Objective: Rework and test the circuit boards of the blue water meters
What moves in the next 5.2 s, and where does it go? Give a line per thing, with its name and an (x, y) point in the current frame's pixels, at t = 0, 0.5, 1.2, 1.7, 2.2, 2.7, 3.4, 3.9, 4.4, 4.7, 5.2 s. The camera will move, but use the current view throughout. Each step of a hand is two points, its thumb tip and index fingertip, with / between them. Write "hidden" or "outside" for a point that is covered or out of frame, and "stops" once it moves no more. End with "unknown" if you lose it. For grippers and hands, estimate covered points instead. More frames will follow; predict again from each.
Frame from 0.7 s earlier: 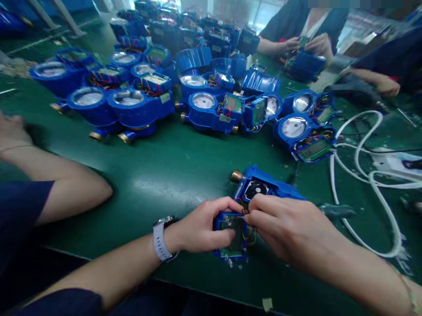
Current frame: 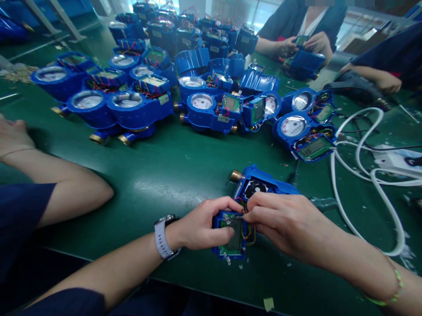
screwdriver with dark green handle: (310, 205) (312, 209) (309, 207) (313, 211) (312, 211) (311, 212) (314, 215) (314, 223) (321, 218) (319, 221) hidden
right hand: (255, 217)/(247, 224) (255, 215)/(245, 222) (257, 216)/(247, 224) (257, 213)/(245, 220) (256, 215)/(244, 222) (259, 216)/(245, 222) (257, 215)/(244, 220) (257, 218)/(241, 224) (264, 220)/(246, 227) (262, 220)/(244, 225) unknown

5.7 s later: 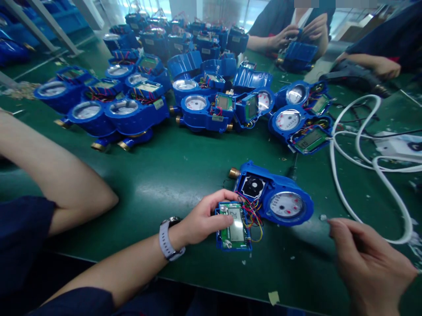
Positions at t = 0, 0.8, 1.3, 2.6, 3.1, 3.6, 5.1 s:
LCD circuit board in blue casing: (233, 226) (233, 224) (233, 225) (232, 228) (226, 230) (231, 231) (244, 243)
left hand: (239, 221)/(241, 203) (237, 218)/(241, 201) (237, 219)/(241, 201) (237, 226)/(242, 205) (233, 228)/(240, 209) (236, 229)/(241, 206) (250, 269)/(235, 201)
right hand: (332, 222)/(327, 222) (323, 209)/(316, 211) (317, 212)/(321, 212) (265, 243)/(258, 244) (236, 253)/(231, 242) (295, 240)/(295, 227) (263, 213)/(286, 177)

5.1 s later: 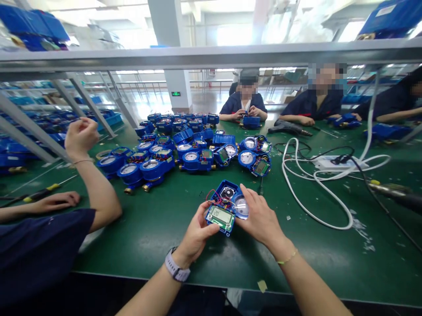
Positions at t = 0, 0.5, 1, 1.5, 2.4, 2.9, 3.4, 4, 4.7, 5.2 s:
blue water meter body: (235, 199) (242, 189) (244, 191) (245, 191) (241, 186) (241, 186) (242, 188) (240, 185) (247, 190) (247, 196)
LCD circuit board in blue casing: (220, 219) (233, 213) (239, 202) (238, 196) (238, 198) (238, 199) (238, 199) (241, 200) (237, 183) (236, 188)
left hand: (221, 224)/(215, 202) (234, 223)/(224, 200) (240, 213)/(227, 192) (242, 206)/(225, 189) (241, 211)/(225, 190) (240, 215)/(224, 192) (239, 216)/(223, 192) (245, 216)/(230, 193) (240, 190)/(226, 180) (226, 181)/(227, 174)
right hand: (236, 212)/(240, 185) (245, 201)/(251, 173) (247, 204)/(257, 179) (246, 205)/(260, 183) (242, 223)/(239, 203) (247, 219)/(245, 203) (249, 204)/(251, 187) (249, 207)/(242, 209) (244, 199)/(251, 177) (247, 191)/(245, 171)

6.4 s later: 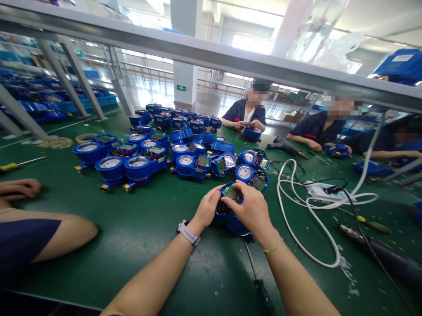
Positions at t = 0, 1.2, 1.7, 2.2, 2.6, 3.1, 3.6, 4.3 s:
blue water meter body: (235, 219) (233, 217) (232, 217) (233, 217) (234, 215) (229, 219) (225, 222) (259, 259)
LCD circuit board in blue casing: (231, 194) (232, 195) (231, 196) (229, 197) (231, 195) (228, 200) (230, 201) (270, 234)
left hand: (220, 190)/(227, 185) (218, 195)/(223, 186) (217, 194)/(222, 186) (218, 193)/(222, 187) (225, 187)/(226, 179) (221, 194)/(232, 186) (230, 194)/(232, 194) (284, 217)/(289, 220)
right hand: (223, 195)/(232, 184) (229, 199)/(233, 184) (228, 198)/(232, 186) (223, 200)/(227, 185) (241, 204)/(242, 196) (240, 210)/(234, 209) (235, 209)/(224, 214) (280, 257)/(262, 246)

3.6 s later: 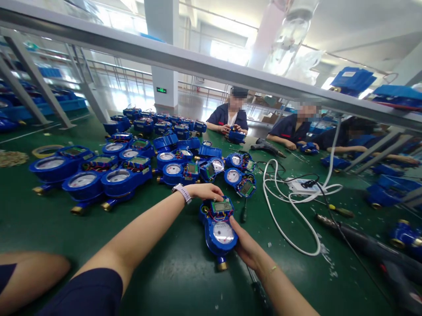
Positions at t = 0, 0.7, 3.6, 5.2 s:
blue water meter body: (219, 230) (256, 265) hidden hidden
LCD circuit board in blue casing: (222, 208) (263, 238) hidden hidden
left hand: (222, 201)/(223, 200) (273, 219)/(277, 220) outside unknown
right hand: (228, 216)/(217, 222) (274, 259)/(256, 250) unknown

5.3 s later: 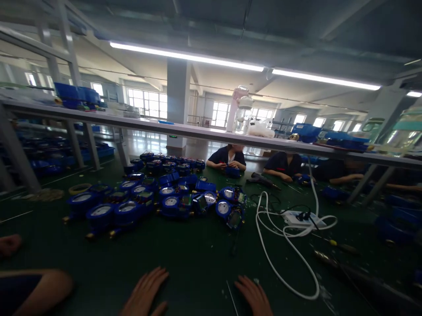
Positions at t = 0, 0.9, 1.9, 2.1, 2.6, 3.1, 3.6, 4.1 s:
left hand: (164, 300)/(170, 274) (162, 294)/(157, 267) unknown
right hand: outside/(233, 285) (234, 286)/(234, 278) (245, 259)/(245, 257) (247, 259)/(248, 256) unknown

